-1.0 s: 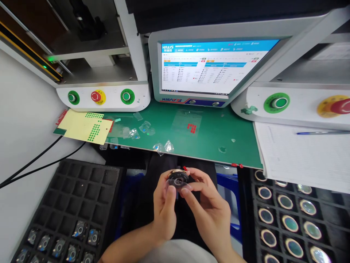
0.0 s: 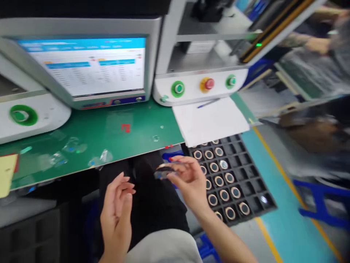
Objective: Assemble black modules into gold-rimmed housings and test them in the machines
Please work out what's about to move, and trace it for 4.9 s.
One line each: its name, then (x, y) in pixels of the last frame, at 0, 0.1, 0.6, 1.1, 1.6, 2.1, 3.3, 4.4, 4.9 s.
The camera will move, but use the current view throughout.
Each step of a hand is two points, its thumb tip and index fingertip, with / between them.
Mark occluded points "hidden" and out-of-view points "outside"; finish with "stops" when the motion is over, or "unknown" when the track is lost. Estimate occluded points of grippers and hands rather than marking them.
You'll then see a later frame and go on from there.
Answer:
gold-rimmed black watch housing: (166, 170) (204, 159) (265, 188) (259, 201) (261, 203) hidden hidden hidden hidden
gold-rimmed black watch housing: outside outside outside outside outside outside outside (77, 240) (95, 219)
small red plug: (170, 159) (208, 154) hidden hidden hidden hidden (83, 227) (117, 193) (121, 196)
left hand: (128, 191)/(125, 177) (138, 182)/(136, 174) (163, 173)/(160, 173) (157, 181)/(152, 177) (143, 186)/(139, 182) (123, 203)/(126, 196) outside (125, 214)/(122, 213) (120, 214)/(113, 194)
right hand: (171, 172)/(179, 164) (203, 159)/(211, 157) (265, 180)/(273, 182) (252, 195)/(259, 194) (267, 200)/(276, 200) (172, 185)/(178, 186) (84, 228)/(88, 231) (119, 209)/(122, 196) (125, 232)/(117, 233)

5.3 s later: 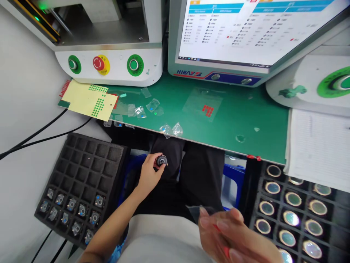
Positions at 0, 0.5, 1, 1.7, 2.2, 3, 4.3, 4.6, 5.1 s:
clear protective film with blue dot: (185, 199) (202, 202) (224, 207) (215, 197) (217, 196) (203, 172) (201, 143) stops
small red plug: hidden hidden hidden hidden hidden hidden (208, 168) (198, 166) (195, 170)
small red plug: (206, 171) (223, 180) (218, 178) (213, 176) (216, 175) (216, 167) (222, 167) (209, 165) (214, 169)
left hand: (162, 164)/(163, 155) (165, 163)/(164, 153) (213, 205)/(213, 206) (214, 201)/(213, 202) (213, 196)/(211, 199) (196, 174)/(194, 181) (167, 153)/(171, 147) (160, 162)/(158, 156) (173, 163)/(170, 162)

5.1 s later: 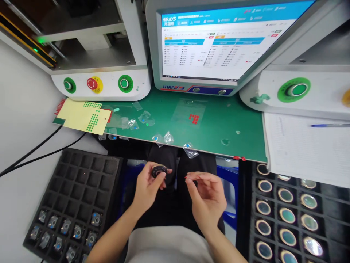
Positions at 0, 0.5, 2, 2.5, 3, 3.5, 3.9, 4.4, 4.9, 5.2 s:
gold-rimmed black watch housing: (159, 172) (196, 199) (195, 197) (195, 201) (182, 194) (171, 192) (175, 195) (182, 200) (188, 204) (189, 207)
small red plug: (186, 177) (196, 181) (201, 207) (200, 214) (178, 185) (178, 187) (177, 189) (190, 200) hidden hidden
small red plug: (203, 174) (207, 181) (230, 223) (226, 195) (223, 173) hidden hidden hidden hidden hidden
left hand: (166, 171)/(164, 171) (191, 200)/(211, 199) (197, 209)/(201, 185) (197, 218)/(204, 189) (176, 196)/(195, 188) (174, 182)/(175, 195) (180, 189)/(183, 200) (190, 203)/(198, 207) (195, 213)/(202, 210) (197, 216)/(205, 208)
right hand: (189, 179)/(200, 179) (198, 182)/(210, 184) (208, 214)/(231, 225) (198, 210)/(209, 192) (223, 187)/(219, 174) (204, 191)/(208, 184) (200, 194)/(203, 188) (192, 197)/(195, 189) (195, 203)/(199, 195) (198, 205)/(200, 199)

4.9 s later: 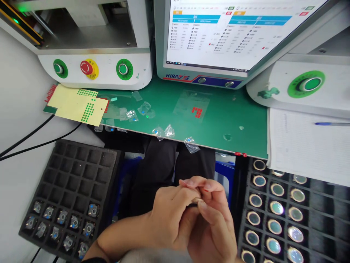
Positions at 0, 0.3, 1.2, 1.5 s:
gold-rimmed black watch housing: (194, 202) (195, 205) (202, 210) (201, 212)
left hand: (199, 211)/(206, 208) (201, 214)/(208, 205) (204, 217)/(212, 211) (203, 205)/(208, 216)
right hand: (199, 200)/(203, 192) (201, 202)/(205, 197) (209, 201)/(212, 206) (228, 211)/(224, 190)

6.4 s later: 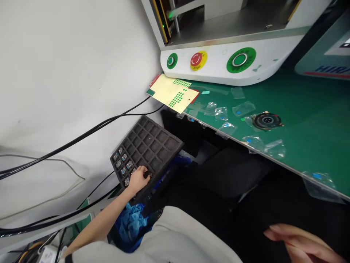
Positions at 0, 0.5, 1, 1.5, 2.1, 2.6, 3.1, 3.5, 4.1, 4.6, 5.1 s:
gold-rimmed black watch housing: (146, 174) (154, 169) (278, 218) outside (332, 260) outside outside outside hidden outside outside
left hand: (150, 171)/(148, 170) (158, 174)/(155, 165) (267, 228)/(284, 213) outside/(283, 233) outside outside unknown

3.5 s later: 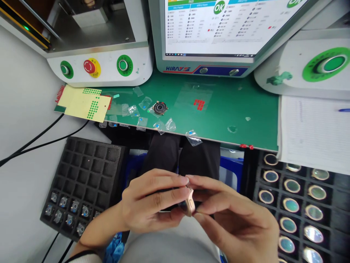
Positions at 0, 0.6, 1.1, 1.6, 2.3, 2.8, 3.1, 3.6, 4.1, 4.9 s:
gold-rimmed black watch housing: (188, 201) (204, 207) (199, 185) (192, 190) (198, 196) (204, 202) (207, 208) (198, 205) (195, 205) (205, 161)
small red plug: (205, 217) (215, 220) (201, 183) (191, 188) (201, 198) (199, 193) (197, 190) (195, 185) hidden hidden
left hand: (187, 211)/(198, 193) (196, 214)/(214, 195) (186, 175)/(202, 184) (196, 190)/(215, 182) (202, 204)/(213, 194) (210, 210)/(218, 203) (209, 209)/(217, 210) (196, 184)/(207, 213) (193, 178)/(202, 215) (158, 105)/(162, 101)
right hand: (190, 211)/(199, 218) (228, 208)/(201, 174) (201, 192)/(202, 182) (195, 194)/(196, 184) (207, 196)/(198, 173) (202, 198)/(195, 192) (208, 192)/(199, 195) (191, 218)/(223, 192) (198, 222)/(231, 203) (203, 167)/(226, 162)

